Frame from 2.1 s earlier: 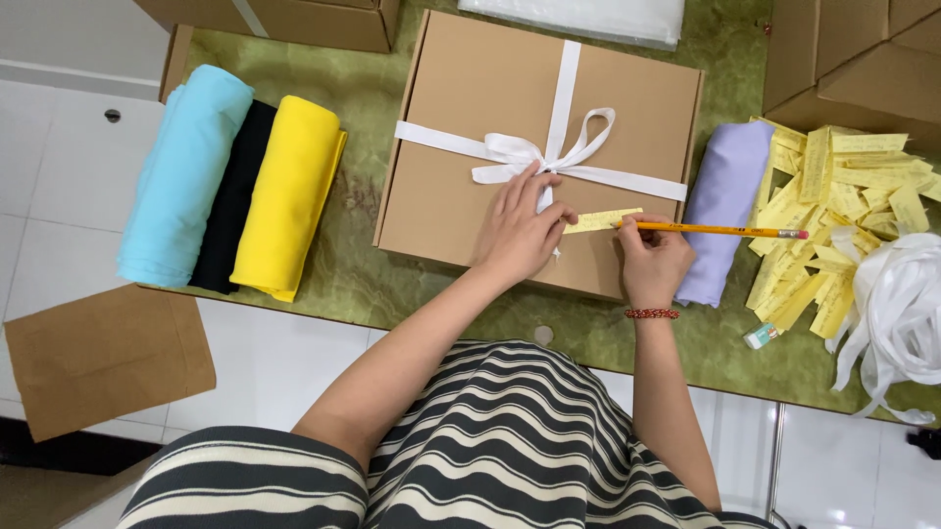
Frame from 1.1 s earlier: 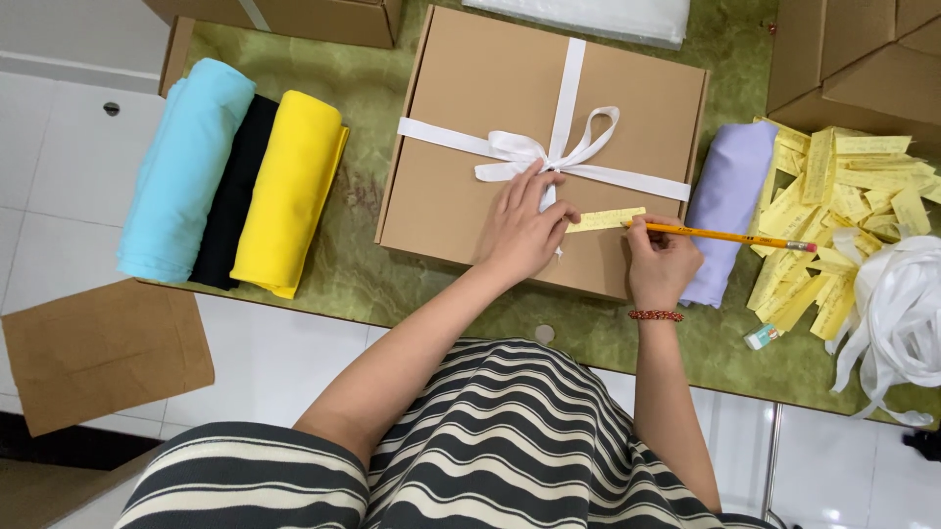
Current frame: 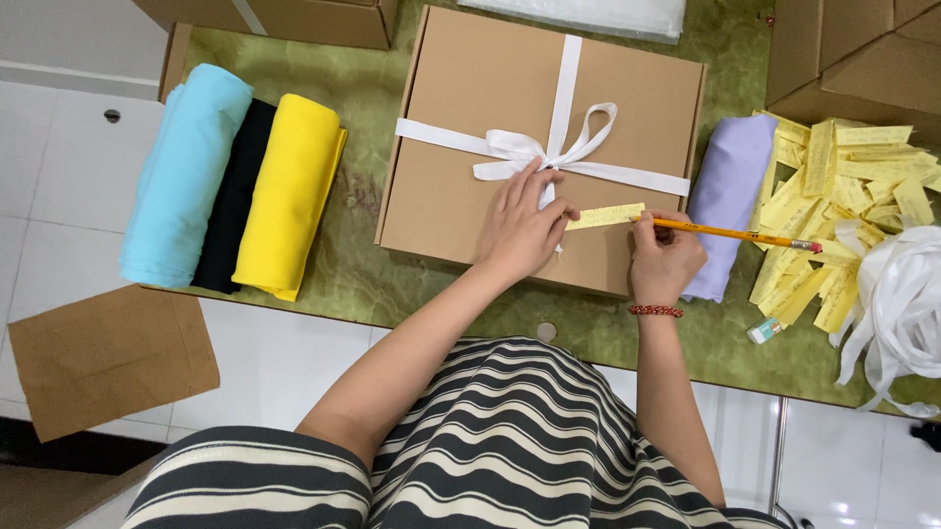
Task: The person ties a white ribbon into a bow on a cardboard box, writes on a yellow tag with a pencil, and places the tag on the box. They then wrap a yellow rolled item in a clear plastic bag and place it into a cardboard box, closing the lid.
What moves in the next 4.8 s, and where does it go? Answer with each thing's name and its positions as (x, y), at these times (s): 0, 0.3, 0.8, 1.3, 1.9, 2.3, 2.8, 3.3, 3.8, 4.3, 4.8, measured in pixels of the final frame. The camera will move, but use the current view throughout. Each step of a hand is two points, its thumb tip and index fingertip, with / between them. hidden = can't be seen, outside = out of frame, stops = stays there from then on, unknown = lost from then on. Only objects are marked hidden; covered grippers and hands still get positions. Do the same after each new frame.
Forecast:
orange pencil: (731, 234) (744, 242) (762, 252) (751, 244) stops
yellow paper tag: (604, 216) (606, 217) (613, 218) (616, 220) (611, 223) (626, 214) (664, 112) (608, 113) (560, 143) (553, 151) (547, 148)
left hand: (563, 224)/(569, 218) (563, 224)/(567, 217) (562, 223)/(568, 207) (564, 223)/(568, 211) (563, 223)/(565, 212) (568, 215)/(566, 202) (532, 160)/(526, 129) (524, 157)/(516, 157) (521, 152)/(517, 143) (449, 152)/(440, 135) (395, 161)/(378, 176)
right hand: (645, 216)/(646, 216) (660, 211)/(654, 213) (734, 278)/(738, 295) (675, 215)/(681, 212) (642, 228)/(649, 218) (659, 225)/(665, 209) (697, 131)/(708, 121) (641, 118)/(652, 107) (589, 135)/(593, 125) (663, 201)/(702, 160) (641, 252)/(656, 239)

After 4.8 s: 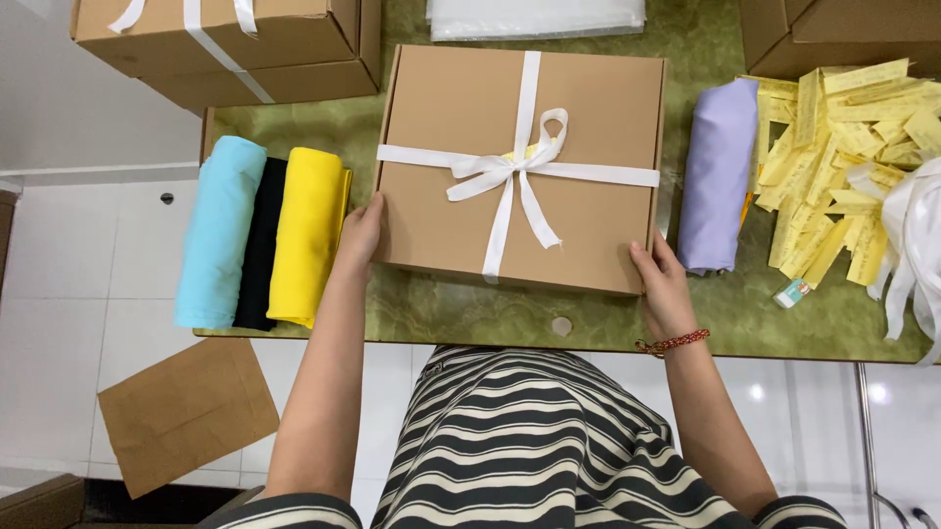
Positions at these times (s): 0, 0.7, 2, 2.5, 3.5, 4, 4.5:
yellow paper tag: (522, 153) (561, 50) hidden hidden hidden hidden outside
cardboard box with white ribbon bow: (520, 166) (556, 85) outside outside outside stops
left hand: (388, 190)/(379, 206) (337, 120)/(368, 120) outside (12, 19)/(4, 22) (196, 94)/(237, 86) (382, 157)/(390, 148) (416, 172)/(400, 142)
right hand: (627, 233)/(646, 219) (709, 188)/(701, 174) outside outside (415, 70)/(436, 75) (505, 200)/(527, 167) (524, 167)/(565, 110)

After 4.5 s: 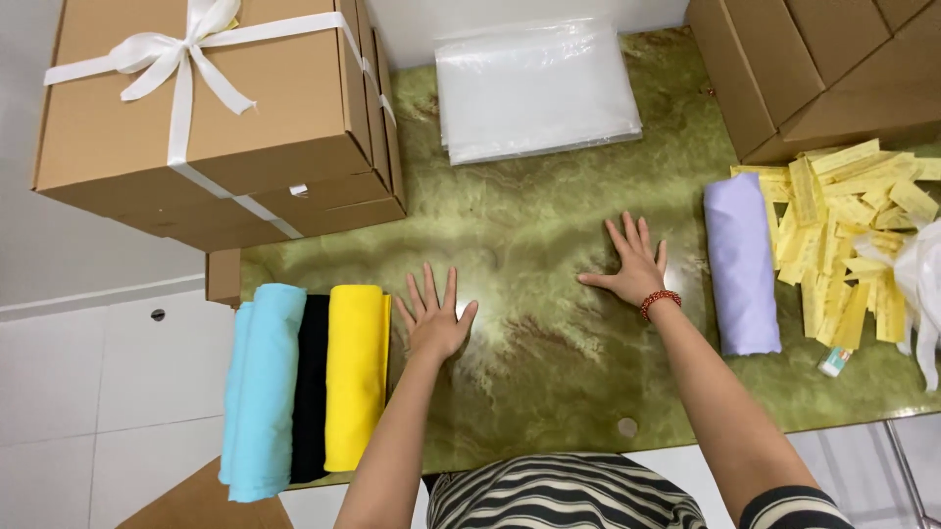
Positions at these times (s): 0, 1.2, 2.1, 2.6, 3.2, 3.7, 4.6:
clear plastic bag: hidden (544, 92) (567, 241) (567, 283) (552, 237) (552, 259) (546, 253)
left hand: (476, 299)/(452, 268) (508, 245)/(471, 205) (502, 303)/(487, 263) (503, 312)/(490, 309) (493, 201)/(427, 161) (666, 350)/(662, 327) (667, 325)/(665, 312)
right hand: (576, 278)/(604, 219) (635, 133)/(646, 139) (659, 277)/(649, 268) (668, 282)/(661, 271) (685, 298)/(678, 295) (688, 307)/(683, 303) (673, 307)/(671, 322)

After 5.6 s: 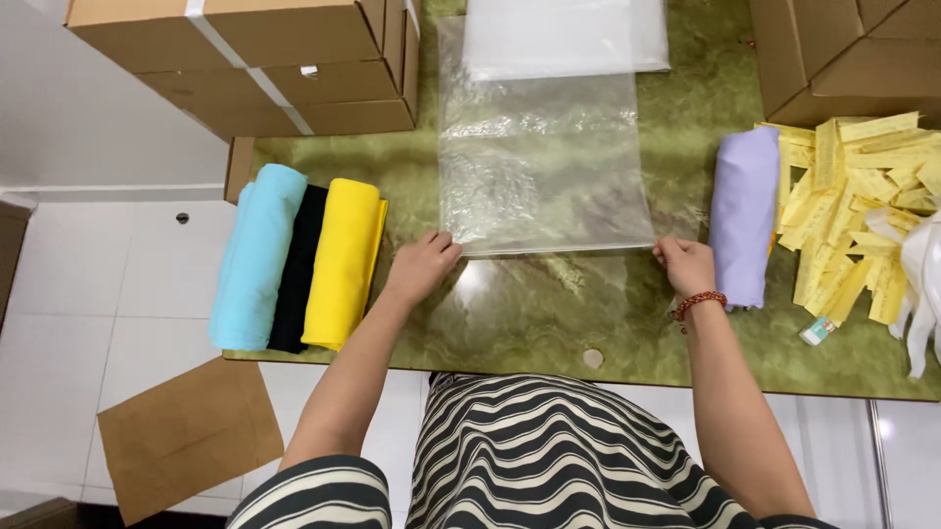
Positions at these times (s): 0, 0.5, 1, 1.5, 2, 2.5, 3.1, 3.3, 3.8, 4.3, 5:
clear plastic bag: (544, 140) (539, 143) (532, 154) (537, 150) (542, 125) (553, 155) (583, 119) (546, 126) (544, 136) (529, 150) (522, 153)
yellow fabric roll: (343, 264) (343, 264) (343, 264) (343, 264) (343, 264) (343, 264) (343, 264) (343, 264) (350, 262) (399, 262) (565, 254)
left hand: (455, 252)/(451, 253) (474, 285)/(467, 263) (472, 303)/(474, 274) (470, 299)/(455, 250) (475, 247)/(459, 200) (476, 267)/(468, 227) (490, 260)/(480, 217) (487, 289)/(494, 251) (350, 252)/(308, 242) (415, 251)/(391, 237) (571, 282)/(548, 203)
right hand: (656, 242)/(650, 250) (648, 245)/(649, 261) (548, 319)/(570, 285) (506, 242)/(524, 209) (489, 136)/(532, 59) (508, 212)/(541, 154) (528, 169)/(550, 92) (510, 228)/(527, 191) (520, 256)/(533, 223) (523, 256)/(513, 257) (576, 226)/(556, 228)

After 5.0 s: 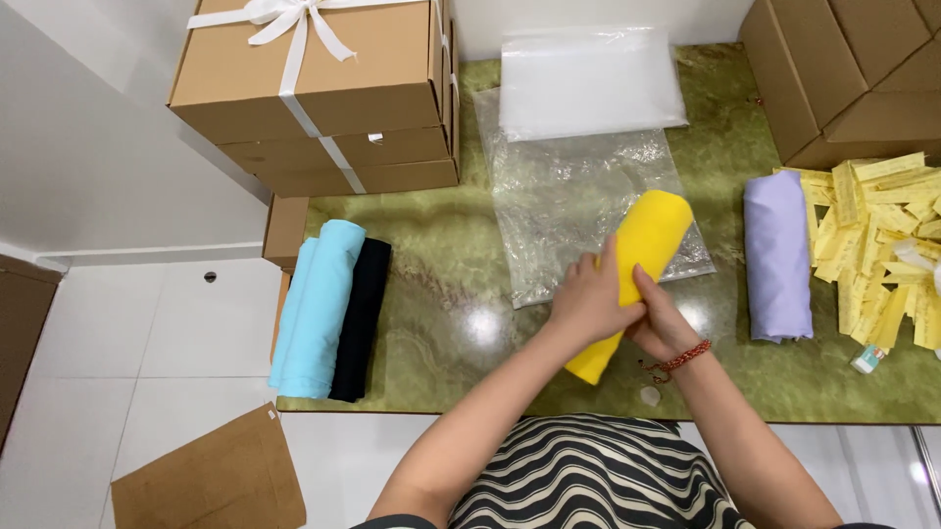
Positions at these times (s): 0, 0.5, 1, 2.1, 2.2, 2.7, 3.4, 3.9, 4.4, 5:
clear plastic bag: (588, 194) (583, 189) (583, 188) (588, 190) (591, 196) (604, 214) (596, 227) (600, 229) (591, 227) (565, 201)
yellow fabric roll: (626, 287) (709, 292) (681, 298) (633, 254) (635, 256) (612, 229) (604, 233) (610, 250) (600, 241) (557, 189)
left hand: (646, 309)/(612, 238) (571, 305)/(562, 271) (548, 283)/(551, 283) (555, 303)/(576, 264) (561, 302)/(584, 266) (537, 302)/(566, 285) (533, 298)/(515, 281) (536, 289)/(525, 302) (522, 310)/(519, 311) (508, 308)/(511, 309)
right hand: (636, 260)/(611, 263) (703, 284)/(716, 248) (658, 292)/(668, 262) (655, 214)/(641, 231) (651, 216)/(643, 232) (630, 222)/(622, 247) (626, 240)/(692, 236) (596, 286)/(617, 242) (571, 254)/(605, 230) (545, 228)/(529, 188)

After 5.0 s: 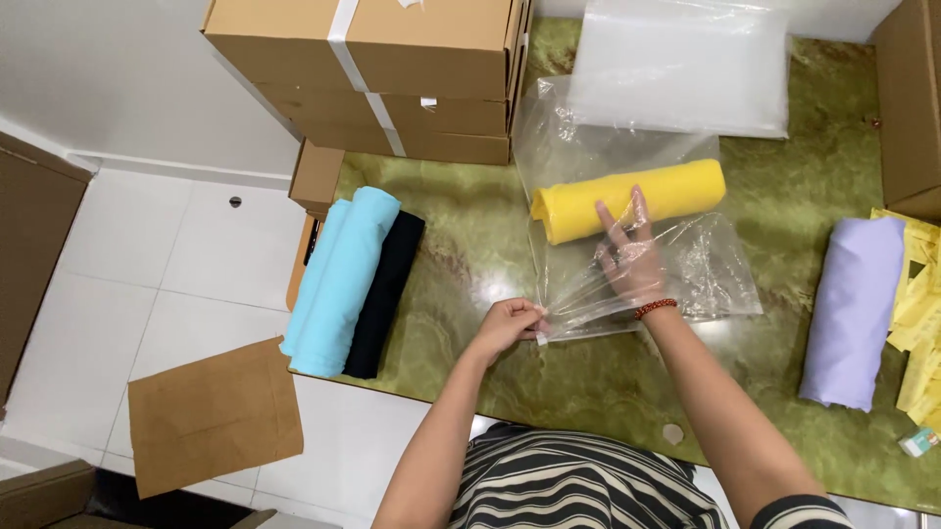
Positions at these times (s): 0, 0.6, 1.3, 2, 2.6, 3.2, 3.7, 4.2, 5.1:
clear plastic bag: (632, 213) (665, 246) (719, 286) (691, 272) (668, 249) (652, 290) (652, 294) (644, 277) (640, 285)
yellow fabric roll: (628, 200) (667, 236) (727, 287) (693, 265) (666, 195) (666, 237) (667, 235) (646, 188) (642, 166)
left hand: (543, 313)/(545, 314) (550, 322)/(550, 323) (625, 333)/(605, 313) (597, 329)/(566, 288) (586, 320)/(563, 285) (553, 360)/(550, 334) (569, 294)/(553, 298) (563, 294)/(545, 306) (553, 296)/(542, 313)
right hand: (603, 239)/(599, 197) (711, 324)/(772, 292) (704, 349)/(748, 307) (668, 311)/(654, 284) (648, 238)/(630, 203) (679, 314)/(717, 270) (641, 281)/(644, 256) (632, 258)/(630, 214) (657, 274)/(694, 249)

